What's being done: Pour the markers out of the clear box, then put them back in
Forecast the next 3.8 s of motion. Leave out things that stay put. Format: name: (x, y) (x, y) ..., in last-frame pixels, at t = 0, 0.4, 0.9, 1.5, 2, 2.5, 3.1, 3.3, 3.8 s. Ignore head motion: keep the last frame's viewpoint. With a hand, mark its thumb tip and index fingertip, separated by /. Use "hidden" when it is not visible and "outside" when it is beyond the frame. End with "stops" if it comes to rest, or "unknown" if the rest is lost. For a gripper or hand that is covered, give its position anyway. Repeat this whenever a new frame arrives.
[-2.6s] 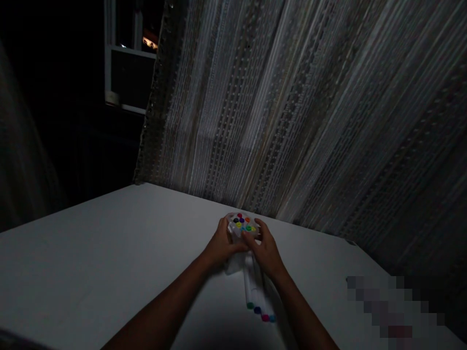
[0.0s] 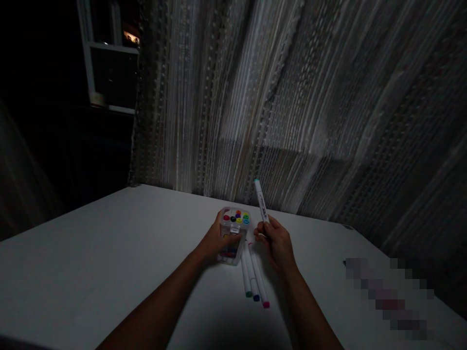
white marker with teal cap: (262, 205) (224, 205) (223, 201) (320, 207) (270, 232) (268, 231) (260, 237) (259, 241) (254, 241)
white marker with pink cap: (259, 277) (259, 277) (259, 277) (259, 277) (259, 277) (259, 277) (267, 277) (265, 277) (268, 282)
white marker with purple cap: hidden hidden hidden (276, 233) (265, 275) (277, 282) (279, 289) (272, 288) (282, 294)
left hand: (242, 234)/(233, 209) (245, 237)/(237, 216) (244, 237)/(235, 214) (242, 236)/(235, 211) (241, 236)/(236, 216) (241, 236)/(236, 217) (241, 236)/(236, 223) (243, 237)/(238, 223) (243, 236)/(238, 219)
right hand: (262, 220)/(263, 216) (236, 218)/(243, 223) (239, 214)/(246, 220) (301, 214)/(301, 225) (273, 242)/(274, 250) (268, 240)/(270, 248) (265, 245)/(266, 244) (259, 246)/(255, 248) (257, 249)/(256, 247)

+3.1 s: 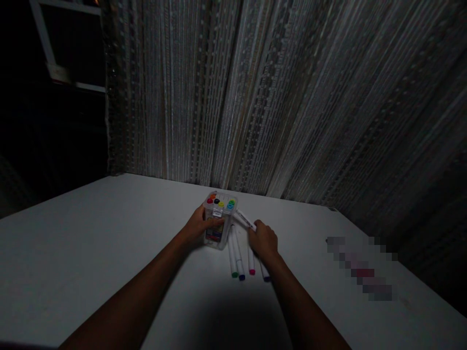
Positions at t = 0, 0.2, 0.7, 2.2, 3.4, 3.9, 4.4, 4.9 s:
white marker with teal cap: (245, 220) (243, 223) (239, 224) (214, 178) (245, 220) (242, 227) (247, 218) (244, 223)
white marker with green cap: (232, 254) (232, 254) (232, 253) (246, 255) stops
white marker with blue cap: (238, 256) (238, 256) (242, 256) (252, 259) stops
white marker with black cap: (217, 201) (217, 201) (217, 201) hidden (238, 253) stops
right hand: (251, 228)/(253, 227) (245, 229)/(241, 231) (243, 232)/(243, 230) (221, 188)/(221, 193) (243, 223)/(246, 227) (244, 231)/(248, 230) (245, 220)/(247, 225) (245, 228)/(246, 229)

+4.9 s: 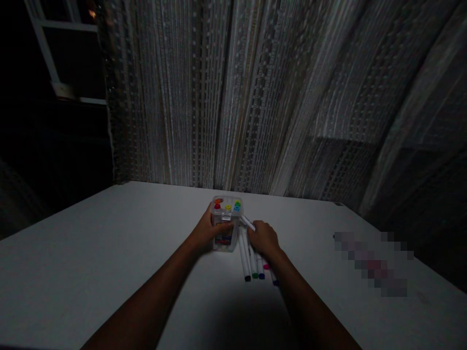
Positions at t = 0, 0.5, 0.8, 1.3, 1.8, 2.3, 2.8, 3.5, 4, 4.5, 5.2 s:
right hand: (250, 228)/(251, 230) (246, 227)/(248, 230) (249, 225)/(247, 223) (247, 221)/(246, 221) (245, 221)/(247, 229) (247, 223)/(246, 225) (246, 224)/(246, 227) (245, 228)/(246, 227) (247, 229)/(247, 230) stops

